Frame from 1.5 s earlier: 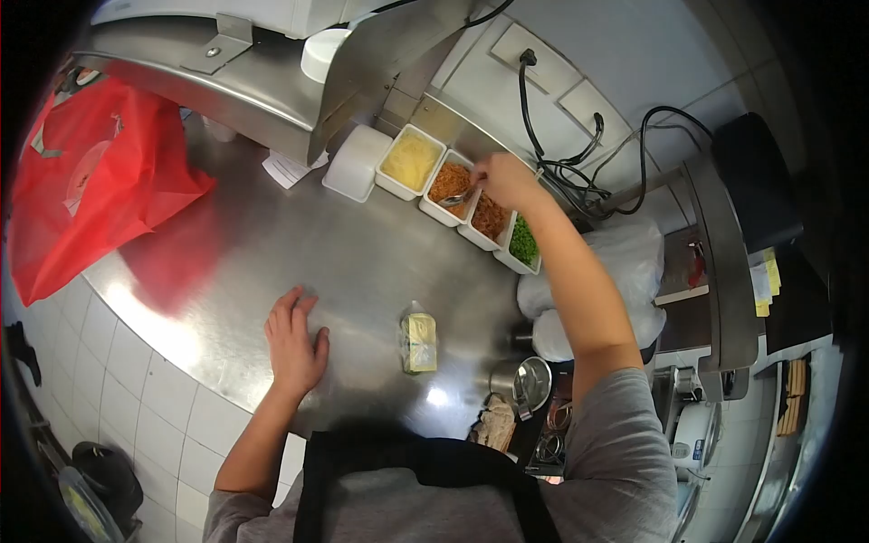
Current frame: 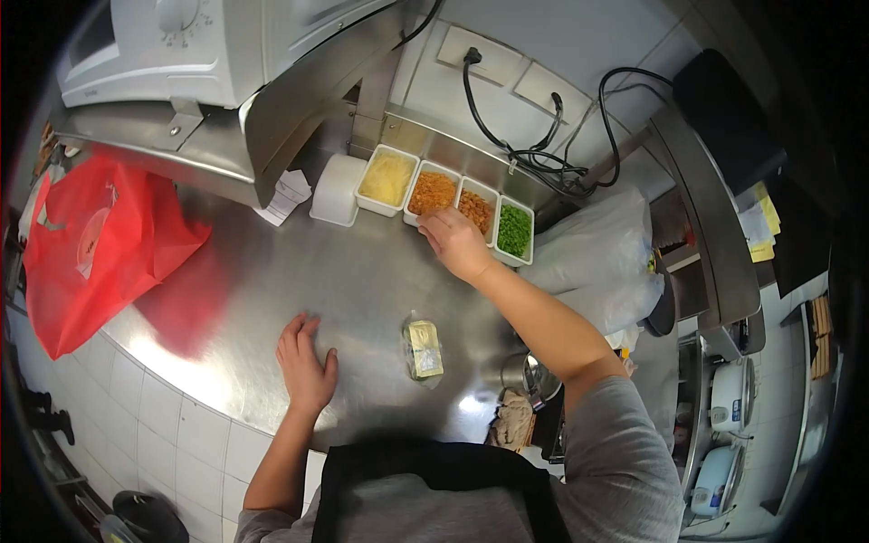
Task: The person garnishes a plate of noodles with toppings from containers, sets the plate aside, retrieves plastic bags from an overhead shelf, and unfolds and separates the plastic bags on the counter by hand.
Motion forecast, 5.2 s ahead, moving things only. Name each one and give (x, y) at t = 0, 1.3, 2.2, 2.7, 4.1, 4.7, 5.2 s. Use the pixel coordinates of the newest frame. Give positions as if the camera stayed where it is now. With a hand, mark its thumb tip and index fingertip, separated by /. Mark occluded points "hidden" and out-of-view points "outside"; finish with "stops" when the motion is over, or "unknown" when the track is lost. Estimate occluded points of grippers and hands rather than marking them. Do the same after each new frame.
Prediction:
white plate of noodles: hidden hidden hidden hidden hidden (63, 219) (79, 359)
left hand: (328, 353)/(315, 321) (361, 477)/(346, 457) outside outside (48, 257)/(54, 259) (61, 245)/(65, 236) (74, 397)/(80, 380)
right hand: (427, 231)/(424, 223) outside (477, 535)/(479, 527) outside (181, 342)/(181, 322) (182, 339)/(186, 326) (363, 443)/(373, 434)

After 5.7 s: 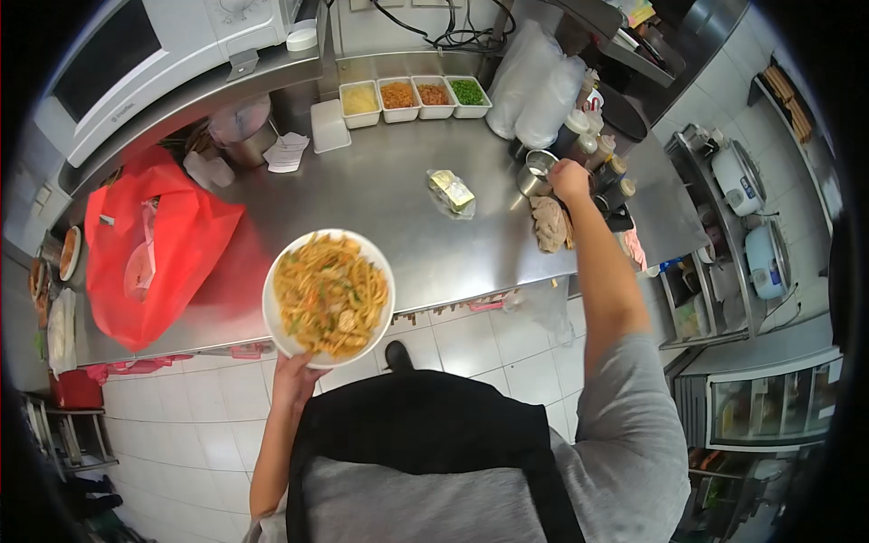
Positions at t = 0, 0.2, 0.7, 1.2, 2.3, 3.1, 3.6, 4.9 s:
white plate of noodles: (329, 297) (366, 251) (385, 227) stops
metal tongs: (540, 171) (558, 185) (451, 173) (363, 187) (390, 164) (359, 189) (404, 176) (454, 220)
left hand: (308, 353)/(298, 325) (343, 298)/(333, 274) (321, 268)/(311, 260) (306, 269)/(284, 263) (311, 267)/(283, 260) (311, 267)/(280, 260) (310, 268)/(281, 258) (316, 270)/(287, 257)
right hand: (549, 173)/(554, 174) (574, 202)/(571, 189) (469, 172)/(471, 169) (371, 182)/(379, 176) (396, 157)/(400, 153) (365, 178)/(370, 172) (414, 170)/(415, 167) (466, 219)/(462, 207)

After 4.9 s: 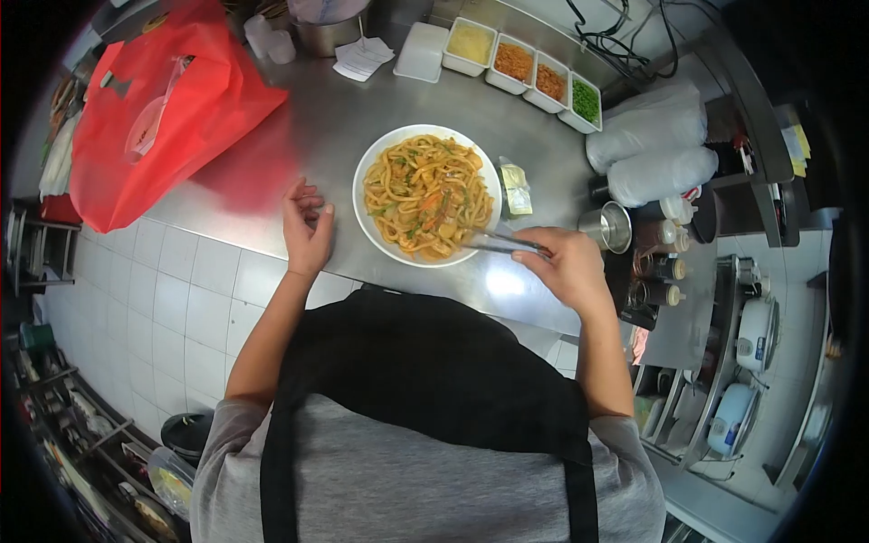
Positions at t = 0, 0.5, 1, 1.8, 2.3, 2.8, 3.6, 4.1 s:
metal tongs: (502, 243) (450, 256) (508, 237) (490, 236) (620, 240) stops
beige wiping cloth: (561, 297) (561, 297) (561, 297) (561, 297) (561, 297) (628, 280) (505, 272) (493, 282)
left hand: (329, 209)/(304, 180) (330, 211)/(308, 180) (326, 211)/(307, 184) (328, 265)/(296, 248) (328, 264)/(302, 246) (409, 273)/(401, 258) (404, 249)/(409, 243) (378, 237)/(389, 243)
right hand: (517, 256)/(520, 239) (467, 266)/(471, 251) (525, 259)/(538, 241) (510, 256)/(519, 243) (634, 255)/(642, 252) (610, 293)/(621, 295) (428, 276)/(418, 262) (493, 254)/(480, 244)

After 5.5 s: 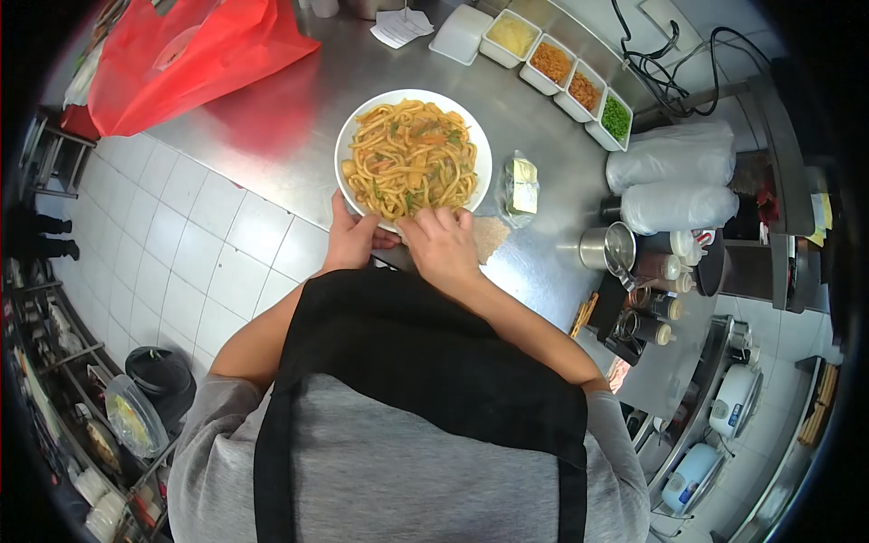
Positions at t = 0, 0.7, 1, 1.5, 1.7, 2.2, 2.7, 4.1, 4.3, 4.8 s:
white plate of noodles: (413, 159) (421, 156) (423, 161) (423, 160) (423, 170) (425, 197) (520, 124) (645, 104) (607, 112) (533, 213)
beige wiping cloth: (487, 236) (500, 229) (472, 248) (506, 247) (523, 253) (485, 250) (594, 185) (600, 185) (654, 176) (593, 232)
left hand: (378, 207)/(358, 188) (373, 199)/(350, 171) (378, 199)/(360, 176) (357, 144)/(361, 131) (355, 184)/(347, 187) (369, 194)/(382, 165) (450, 92)/(476, 90) (629, 89)/(628, 72) (562, 86)/(573, 72) (475, 153)/(500, 161)
right hand: (415, 241)/(407, 226) (436, 236)/(428, 219) (492, 238)/(491, 223) (513, 263)/(523, 257) (528, 264)/(544, 246) (509, 228)/(501, 209) (648, 183)/(627, 151) (637, 200)/(668, 197) (666, 210)/(666, 178) (600, 181)/(579, 167)

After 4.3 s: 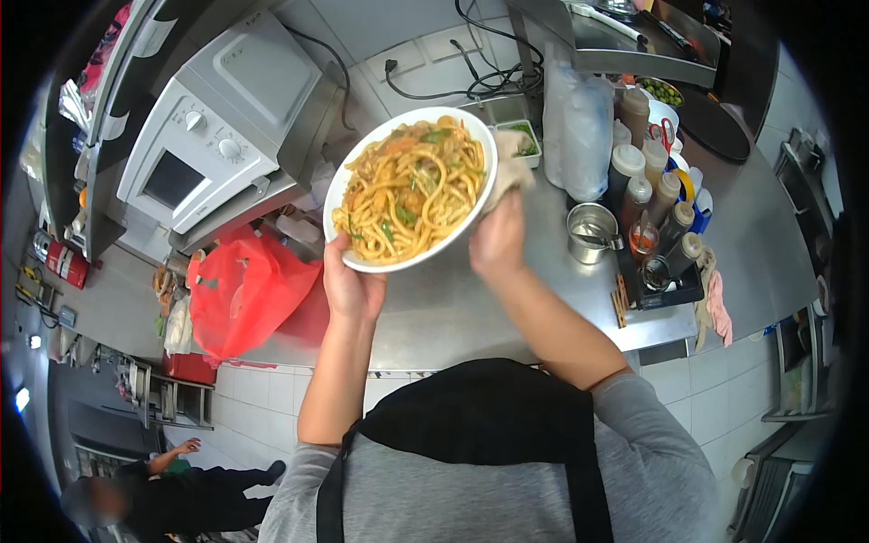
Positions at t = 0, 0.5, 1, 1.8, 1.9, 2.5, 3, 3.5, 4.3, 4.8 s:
white plate of noodles: (410, 189) (447, 276) (403, 291) (419, 280) stops
beige wiping cloth: (509, 166) (536, 240) (552, 297) stops
left hand: (338, 231)/(359, 205) (360, 281)/(395, 269) (362, 313)/(362, 301) (372, 308)/(375, 302) (365, 311)/(359, 302) (359, 325)/(337, 312) stops
right hand: (497, 187)/(484, 168) (459, 220)/(450, 224) (502, 140)/(498, 136) (513, 133)/(506, 129) (516, 126)/(511, 124) (400, 255)/(393, 259) (393, 269)/(389, 268) (477, 152)/(465, 140) (483, 148)/(477, 146) (422, 229)/(412, 228)

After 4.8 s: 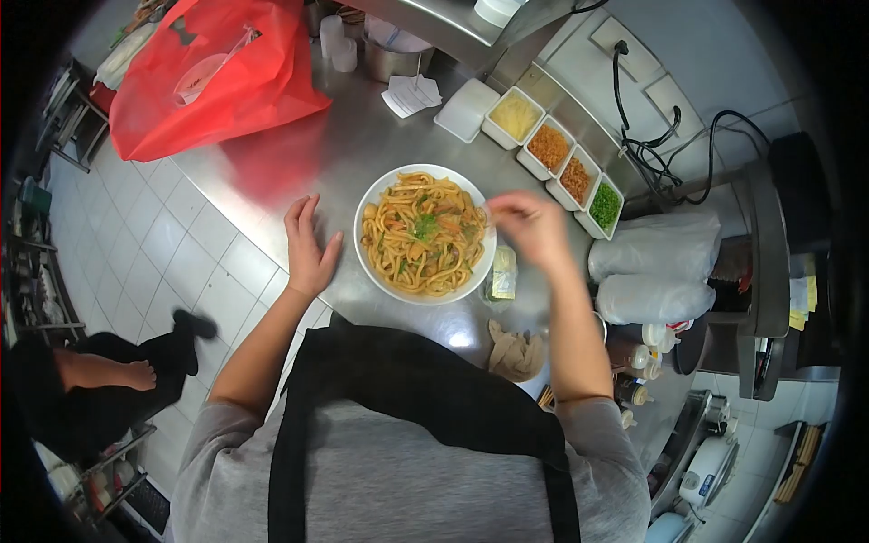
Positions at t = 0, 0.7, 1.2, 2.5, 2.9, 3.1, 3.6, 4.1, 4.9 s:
white plate of noodles: (425, 233) (423, 234) (418, 257) (596, 528) (654, 501) (694, 458) (721, 370) (704, 348) (696, 392)
left hand: (334, 233)/(315, 195) (372, 274)/(372, 241) (361, 285)/(377, 256) (574, 498)/(603, 479) (519, 402)/(513, 384) (522, 402)/(511, 387) (505, 393)/(492, 388) (508, 397)/(497, 393) (534, 407)/(534, 404)
right hand: (499, 218)/(492, 206) (464, 227)/(459, 217) (468, 325)/(449, 319) outside/(589, 526) (638, 515)/(639, 498) (677, 471)/(677, 457) (705, 375)/(702, 363) (694, 344)/(690, 337) (732, 476)/(732, 465)

